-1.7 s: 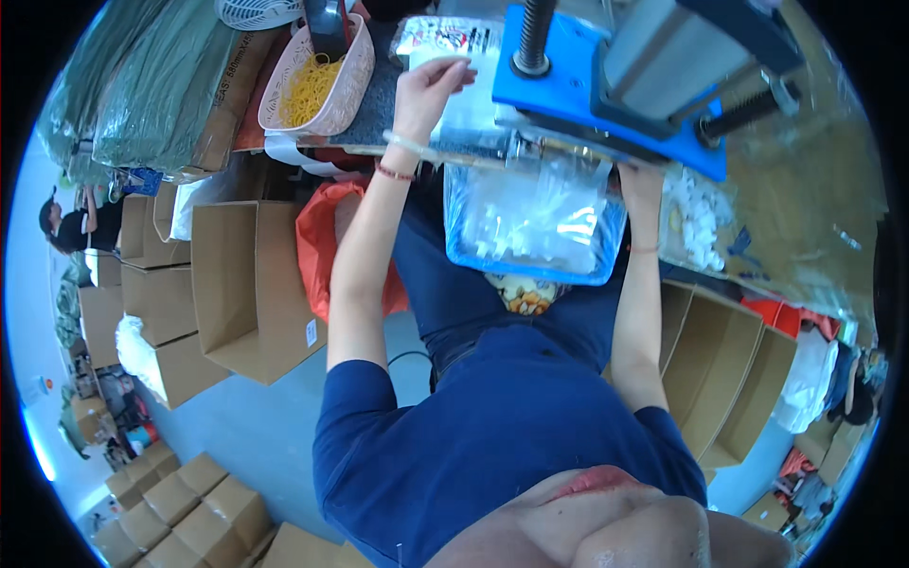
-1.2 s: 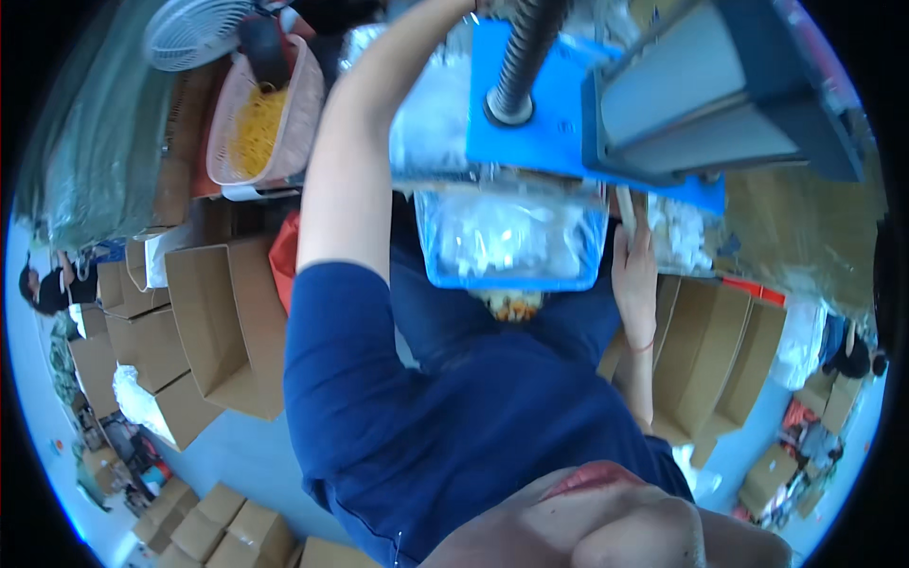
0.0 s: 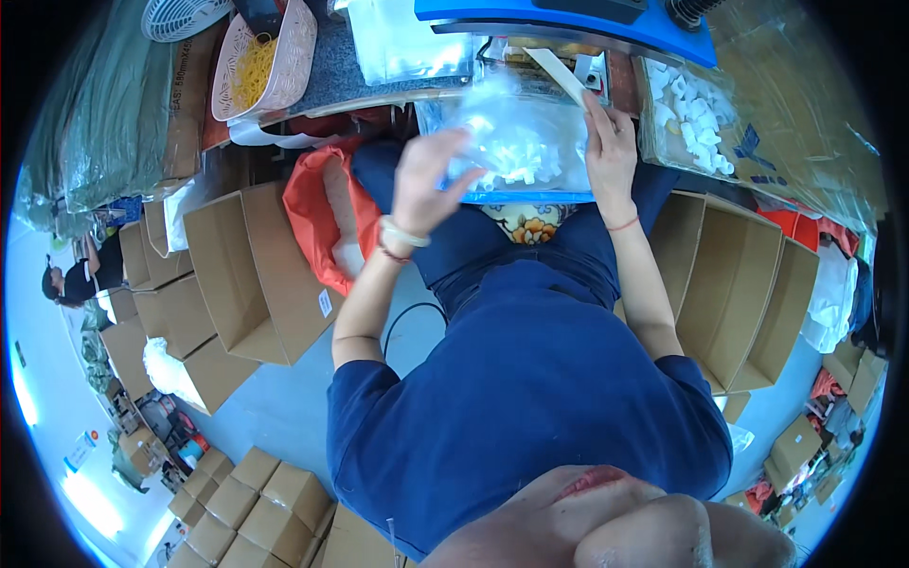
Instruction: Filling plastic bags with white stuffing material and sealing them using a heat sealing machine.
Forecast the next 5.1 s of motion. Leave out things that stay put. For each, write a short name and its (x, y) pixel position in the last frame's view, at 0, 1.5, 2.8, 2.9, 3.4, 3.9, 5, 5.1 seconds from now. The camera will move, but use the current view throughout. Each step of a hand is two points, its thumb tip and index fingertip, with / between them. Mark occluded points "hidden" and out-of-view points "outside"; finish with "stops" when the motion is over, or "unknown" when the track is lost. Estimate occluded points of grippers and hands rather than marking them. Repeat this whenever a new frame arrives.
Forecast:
flat wooden stick: (560, 75) (547, 99) (581, 73) (588, 90) (588, 70) hidden hidden hidden
clear plastic bag: hidden hidden hidden hidden hidden hidden (412, 86) (459, 90)
left hand: (473, 169)/(462, 135) (522, 174)/(515, 147) (521, 175)/(517, 148) (516, 176)/(511, 148) (500, 178)/(487, 146) (508, 168)/(497, 141) (431, 93)/(431, 84) (444, 103)/(442, 92)
right hand: (596, 126)/(594, 103) (589, 155)/(587, 131) (613, 73)/(594, 81) (640, 106)/(618, 111) (598, 54)/(579, 55) (599, 101)/(596, 89) (699, 109)/(702, 92) (682, 117)/(685, 99)

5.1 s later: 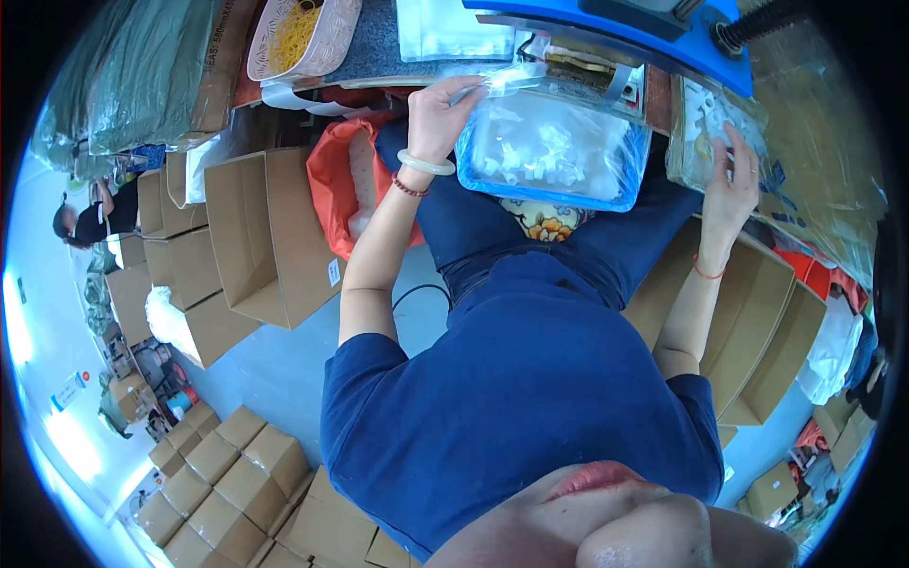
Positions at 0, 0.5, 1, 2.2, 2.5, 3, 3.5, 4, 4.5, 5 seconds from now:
clear plastic bag: (493, 81) (559, 131) (580, 107) hidden hidden hidden hidden hidden hidden hidden
small white stuffing piece: (720, 135) (594, 119) (593, 59) hidden hidden hidden hidden hidden hidden hidden
clear plastic bag: hidden hidden hidden (457, 56) (446, 64) (469, 72) (548, 119) (574, 108) (564, 104) hidden
small white stuffing piece: hidden hidden hidden (655, 134) (629, 138) (594, 142) (591, 111) (586, 60) hidden hidden
clear plastic bag: hidden hidden hidden hidden hidden hidden hidden hidden (451, 52) (532, 104)
small white stuffing piece: hidden hidden hidden hidden hidden hidden hidden hidden (698, 104) (601, 129)
left hand: (477, 92)/(476, 81) (545, 139)/(548, 132) (558, 94)/(572, 94) (452, 68)/(457, 60) (424, 52)/(430, 40) (460, 83)/(461, 73) (540, 130)/(538, 119) (562, 99)/(575, 103) (487, 67)/(480, 36) (506, 113)/(501, 102)
right hand: (712, 141)/(717, 124) (607, 131)/(608, 106) (687, 116)/(690, 104) (664, 140)/(662, 118) (629, 150)/(632, 129) (590, 156)/(589, 136) (597, 125)/(597, 99) (673, 106)/(677, 88) (693, 123)/(697, 102) (599, 144)/(606, 120)

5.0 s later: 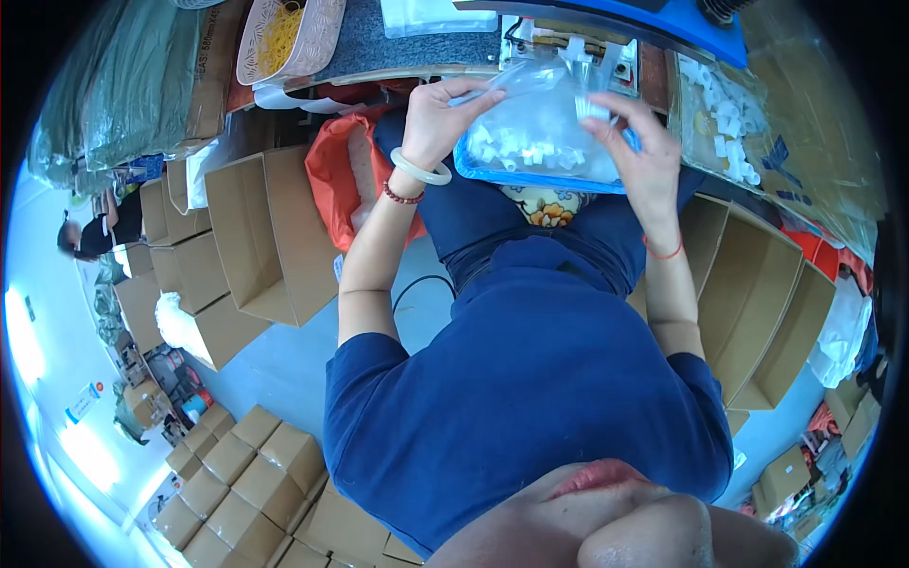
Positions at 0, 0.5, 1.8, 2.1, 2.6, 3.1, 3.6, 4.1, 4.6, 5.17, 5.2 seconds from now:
clear plastic bag: (523, 88) (572, 120) hidden hidden hidden hidden hidden hidden hidden hidden hidden
small white stuffing piece: (592, 108) (588, 77) hidden hidden hidden hidden hidden hidden hidden hidden hidden
clear plastic bag: hidden hidden (539, 91) (557, 120) (574, 95) (563, 90) hidden hidden hidden hidden hidden
clear plastic bag: hidden hidden hidden hidden hidden (447, 53) (547, 108) (575, 97) (568, 93) hidden hidden
small white stuffing piece: hidden hidden hidden hidden hidden (703, 91) (583, 95) hidden hidden hidden hidden
clear plastic bag: hidden hidden hidden hidden hidden hidden hidden hidden (451, 55) (539, 103) (543, 103)
small white stuffing piece: hidden hidden hidden hidden hidden hidden hidden hidden (709, 102) (571, 94) (577, 91)
left hand: (497, 98)/(492, 89) (551, 123)/(560, 124) (503, 97)/(501, 84) (544, 125)/(546, 120) (558, 77)/(566, 75) (463, 72)/(462, 57) (532, 122)/(533, 111) (558, 68)/(570, 74) (470, 81)/(464, 49) (522, 110)/(518, 101) (527, 115)/(526, 106)
right hand: (591, 123)/(597, 99) (604, 89)/(604, 73) (607, 113)/(610, 93) (591, 106)/(590, 87) (696, 98)/(701, 89) (695, 102)/(702, 87) (591, 106)/(589, 82) (689, 83)/(690, 69) (701, 102)/(707, 83) (582, 107)/(581, 77) (585, 105)/(583, 76)

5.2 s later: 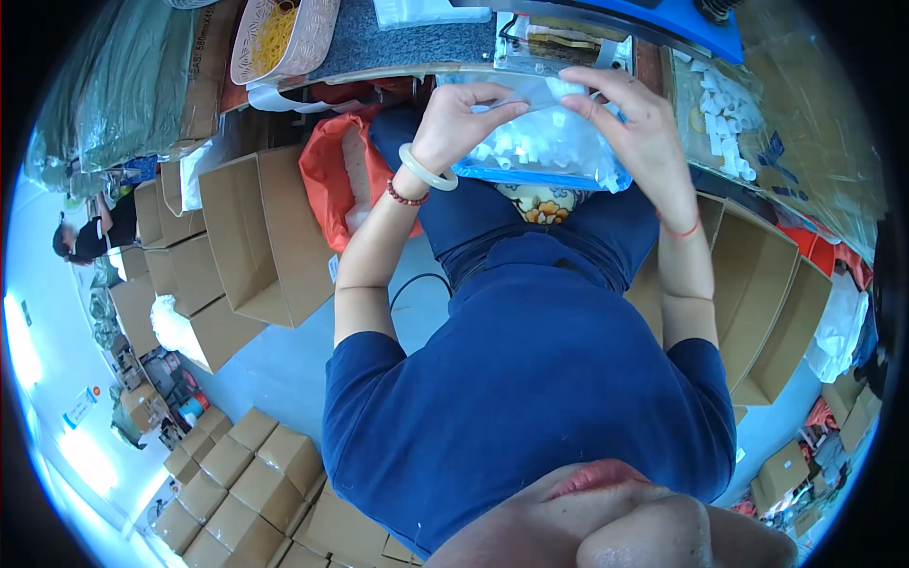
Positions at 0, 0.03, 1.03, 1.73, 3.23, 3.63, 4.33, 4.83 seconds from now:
clear plastic bag: (534, 98) (538, 98) (565, 76) hidden hidden hidden hidden hidden
clear plastic bag: hidden hidden hidden (427, 20) (570, 84) (557, 79) hidden hidden
clear plastic bag: hidden hidden hidden hidden hidden (424, 19) (542, 94) (565, 89)
small white stuffing piece: hidden hidden hidden hidden hidden (691, 80) (589, 77) (572, 40)
left hand: (518, 105)/(513, 96) (522, 110)/(521, 101) (466, 9)/outside (476, 41)/(457, 15) (552, 68)/(567, 74) (478, 36)/(462, 14) (515, 98)/(511, 85) (550, 77)/(562, 80)
right hand: (578, 101)/(577, 72) (581, 99)/(578, 71) (524, 149)/(527, 107) (693, 97)/(691, 80) (672, 78)/(674, 55) (689, 87)/(690, 71) (588, 99)/(590, 75) (671, 94)/(681, 83)

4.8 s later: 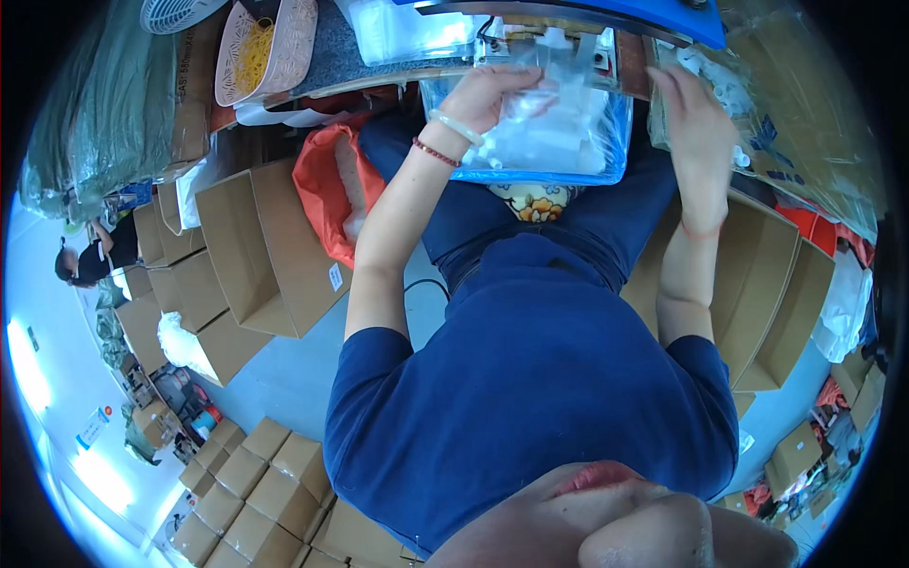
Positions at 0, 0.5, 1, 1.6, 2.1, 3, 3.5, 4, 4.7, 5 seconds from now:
clear plastic bag: hidden (430, 54) (533, 99) (550, 96) (549, 78) hidden hidden hidden hidden hidden
small white stuffing piece: hidden hidden (576, 93) (558, 41) hidden hidden hidden hidden hidden hidden
clear plastic bag: hidden hidden hidden hidden (414, 43) (555, 109) (542, 81) hidden hidden hidden
small white stuffing piece: hidden hidden hidden hidden (692, 85) (565, 58) hidden hidden hidden hidden
clear plastic bag: hidden hidden hidden hidden hidden (415, 40) (406, 43) (505, 93) (544, 106) (546, 120)
small white stuffing piece: hidden hidden hidden hidden hidden hidden hidden (583, 104) (579, 66) (565, 98)
left hand: (534, 78)/(548, 80) (461, 64)/(450, 49) (495, 100)/(488, 88) (539, 83)/(553, 85) (459, 71)/(444, 44) (536, 102)/(547, 102) (482, 55)/(454, 30) (481, 96)/(479, 81) (522, 101)/(526, 94) (532, 113)/(540, 113)
right hand: (659, 88)/(668, 76) (682, 102)/(689, 90) (593, 108)/(591, 86) (630, 77)/(629, 54) (685, 88)/(690, 70) (611, 72)/(612, 55) (680, 75)/(681, 60) (583, 117)/(590, 92) (578, 82)/(580, 60) (564, 106)/(558, 82)

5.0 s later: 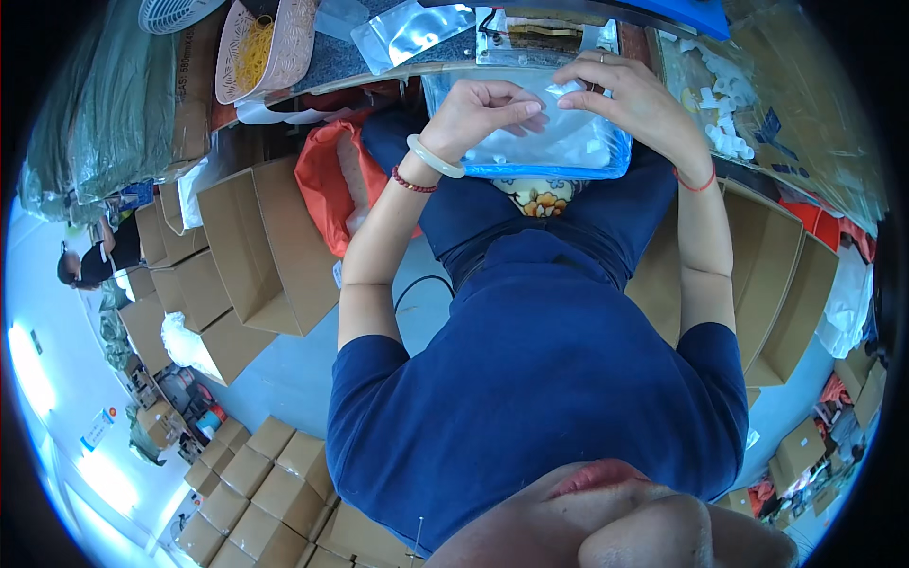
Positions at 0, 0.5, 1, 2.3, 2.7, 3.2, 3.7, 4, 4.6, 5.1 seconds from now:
clear plastic bag: (547, 114) (554, 87) (547, 75) hidden hidden hidden hidden hidden hidden hidden
clear plastic bag: (411, 34) (411, 34) (425, 52) (550, 78) (552, 72) hidden hidden hidden hidden hidden
clear plastic bag: hidden hidden hidden hidden hidden (401, 31) outside hidden hidden hidden
left hand: (533, 107)/(540, 107) (529, 49)/(542, 51) (448, 73)/(442, 54) (529, 60)/(538, 62) outside (390, 57)/(397, 42) outside outside (505, 113)/(516, 94) (513, 135)/(513, 123)
right hand: (565, 99)/(558, 75) (693, 96)/(697, 81) (703, 86)/(701, 64) (677, 55)/(689, 41) (674, 60)/(680, 42) (677, 60)/(674, 45) (678, 60)/(679, 47) (684, 63)/(682, 48) (680, 57)/(675, 43) (614, 126)/(607, 112)

